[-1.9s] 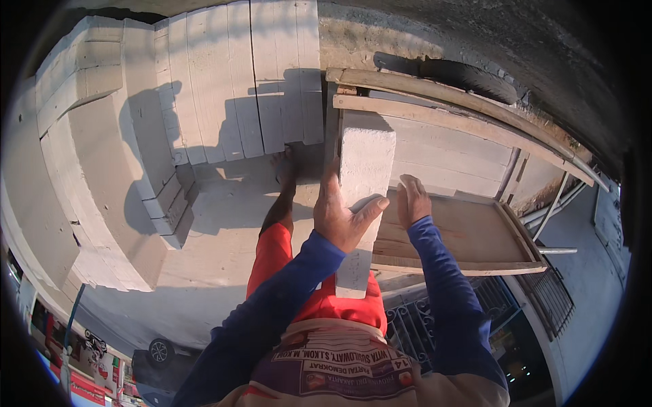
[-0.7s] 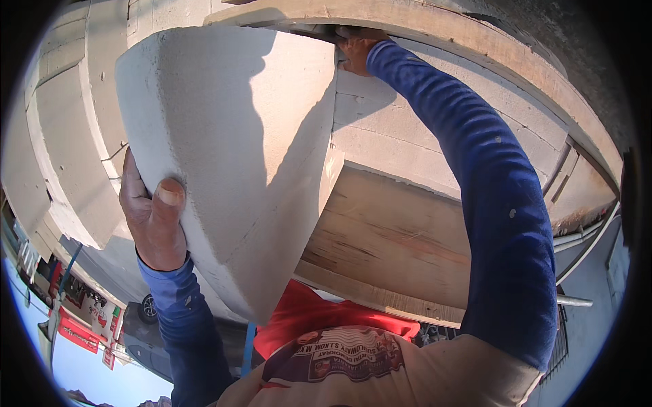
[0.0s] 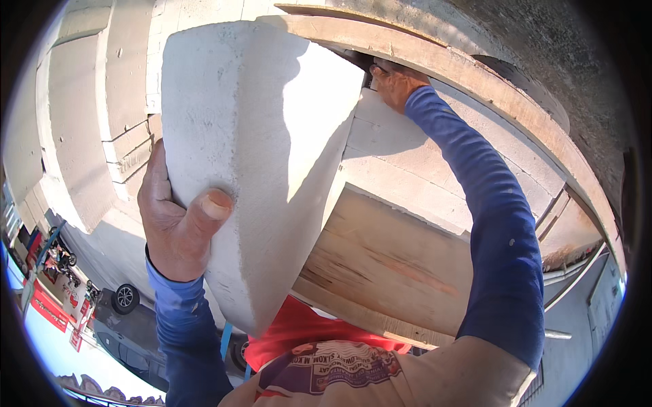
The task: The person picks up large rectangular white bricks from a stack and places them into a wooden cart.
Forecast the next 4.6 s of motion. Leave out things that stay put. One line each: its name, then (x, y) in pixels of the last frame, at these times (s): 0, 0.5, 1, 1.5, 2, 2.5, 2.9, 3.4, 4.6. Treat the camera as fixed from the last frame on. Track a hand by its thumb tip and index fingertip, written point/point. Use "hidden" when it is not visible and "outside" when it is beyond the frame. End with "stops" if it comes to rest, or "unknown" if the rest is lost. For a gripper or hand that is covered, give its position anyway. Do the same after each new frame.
white rectangular brick: (255, 249) (256, 245) (314, 252) stops
left hand: (223, 200)/(184, 129) (206, 188)/(192, 128) (474, 261)/(473, 208) (510, 239)/(518, 204) (518, 242)/(531, 211) (515, 244)/(525, 214) (510, 250)/(523, 222) (380, 84)/(135, 2) (233, 237)/(141, 130)
right hand: (379, 84)/(373, 70) (421, 150)/(422, 120) (536, 186)/(523, 183) (535, 173)/(522, 160) (526, 191)/(514, 181) (524, 199)/(511, 188) (522, 198)/(508, 189) (559, 213)/(545, 202) (356, 190)/(357, 180)

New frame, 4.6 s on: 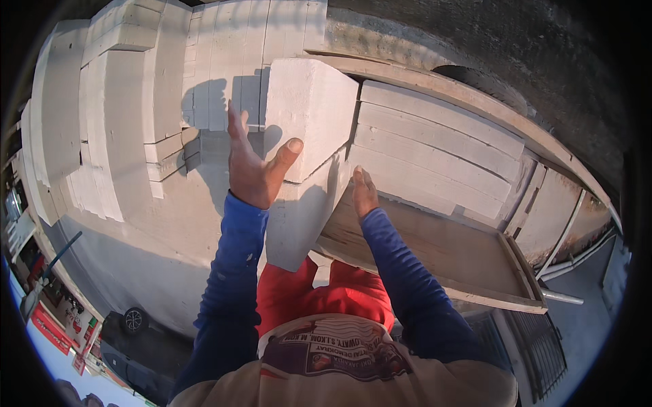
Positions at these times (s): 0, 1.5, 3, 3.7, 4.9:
white rectangular brick: (298, 219) (287, 222) (330, 208) (321, 225) (287, 215)
left hand: (303, 144)/(233, 109) (303, 197)/(241, 174) (295, 176)/(246, 155) (301, 170)/(250, 152) (262, 315)/(259, 316)
right hand: (357, 167)/(357, 165) (470, 158)/(482, 158) (498, 174)/(492, 171) (501, 119)/(499, 126) (293, 205)/(304, 176)

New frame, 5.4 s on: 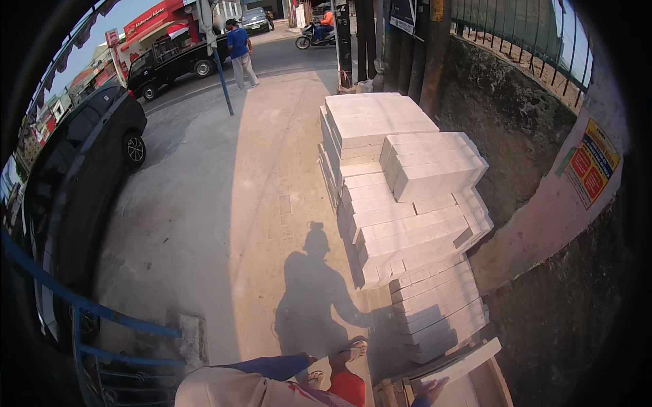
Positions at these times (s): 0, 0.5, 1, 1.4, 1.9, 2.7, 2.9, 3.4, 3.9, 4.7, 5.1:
white rectangular brick: (433, 382) hidden hidden hidden hidden hidden hidden hidden (469, 359) (446, 379) (437, 376)
white rectangular brick: (441, 181) (441, 181) (441, 181) (439, 173) (445, 189) (443, 199) (448, 208) (444, 247) (444, 343) outside outside
left hand: (355, 355)/(351, 355) (387, 220)/(386, 237) (372, 195)/(374, 211) (383, 190)/(386, 202) (402, 216)/(407, 221) (376, 239)/(379, 254) (372, 251)/(376, 266) (381, 268)/(382, 280) (399, 326)/(403, 345) (458, 365)/(452, 350) (452, 367)/(450, 348)
right hand: (436, 379)/(448, 376) (418, 386)/(431, 385) (427, 313)/(436, 310) (440, 235)/(441, 239) (447, 186)/(465, 193) (445, 187)/(469, 193) (454, 195)/(469, 202) (465, 240)/(469, 239) (415, 380)/(451, 365) unknown

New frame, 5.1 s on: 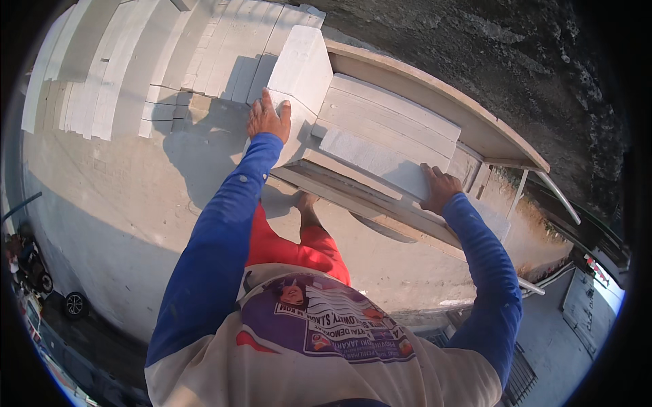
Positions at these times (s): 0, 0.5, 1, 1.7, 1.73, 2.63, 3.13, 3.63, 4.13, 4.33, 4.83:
white rectangular brick: (402, 178) (369, 177) (364, 178) (373, 176) stops
white rectangular brick: (132, 71) (132, 71) (132, 71) (132, 71) (132, 71) (132, 71) (134, 71) (151, 67) (169, 66) (209, 40) (419, 155)
left hand: (288, 104)/(261, 89) (359, 187)/(349, 172) (326, 160)/(334, 165) unknown
right hand: (425, 205)/(426, 165) (377, 192)/(378, 164) (377, 185)/(376, 164) (435, 173)/(445, 168) (440, 172)/(449, 169) (238, 117)/(248, 91) (189, 125)/(196, 103) (135, 71)/(169, 42) (145, 57)/(175, 20) (179, 33)/outside (483, 211)/(481, 139)

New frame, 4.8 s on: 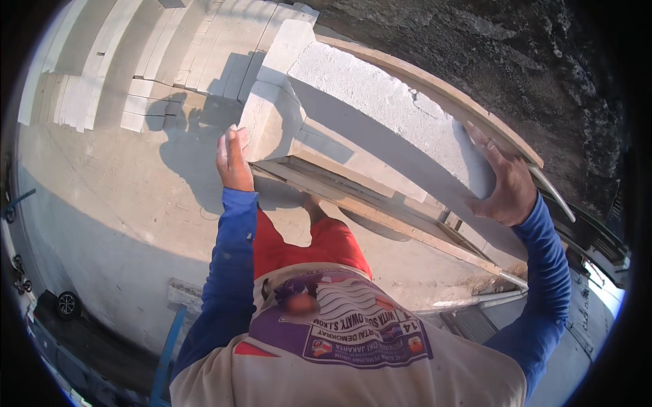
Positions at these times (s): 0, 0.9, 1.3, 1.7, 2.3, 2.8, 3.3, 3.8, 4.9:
white rectangular brick: (407, 142) (363, 187) (355, 185) (361, 179) stops
left hand: (228, 135)/(234, 128) (310, 158)/(300, 151) (308, 169)/(302, 164) (307, 167)/(302, 162) (309, 181)/(303, 171) (303, 173)/(298, 166) (300, 169)/(295, 166) (294, 171)/(288, 169) (368, 165)/(350, 158)
right hand: (476, 198)/(471, 123) (374, 204)/(360, 175) (362, 200)/(350, 176) (371, 183)/(369, 168) (304, 143)/(306, 127) (389, 141)/(400, 134) (431, 183)/(417, 190) (416, 186)/(406, 191) (426, 180)/(415, 182)

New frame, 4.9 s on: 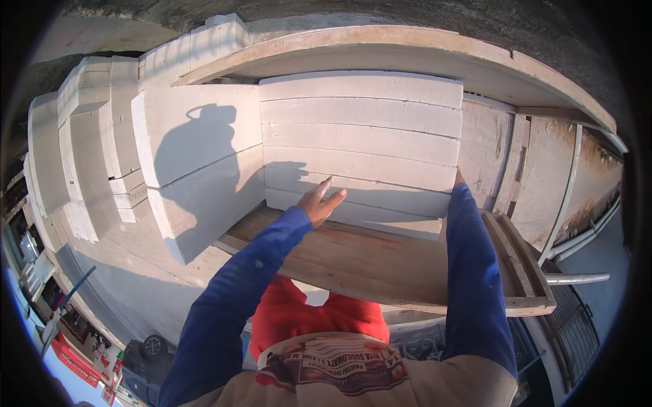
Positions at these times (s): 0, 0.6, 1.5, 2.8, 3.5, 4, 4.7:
white rectangular brick: (90, 175) (90, 175) (90, 175) (90, 175) (88, 184) (84, 177) (88, 197)
left hand: (343, 194)/(326, 181) (277, 252)/(265, 234) (287, 241)/(273, 225) (182, 278)/(197, 275) (118, 232)/(128, 222) (114, 226)/(119, 218) (120, 257)/(139, 258)
right hand: (455, 157)/(443, 161) (421, 108)/(421, 87) (342, 202)/(348, 185) (182, 248)/(188, 231) (140, 228)/(149, 216) (97, 185)/(102, 164) (82, 200)/(85, 166)

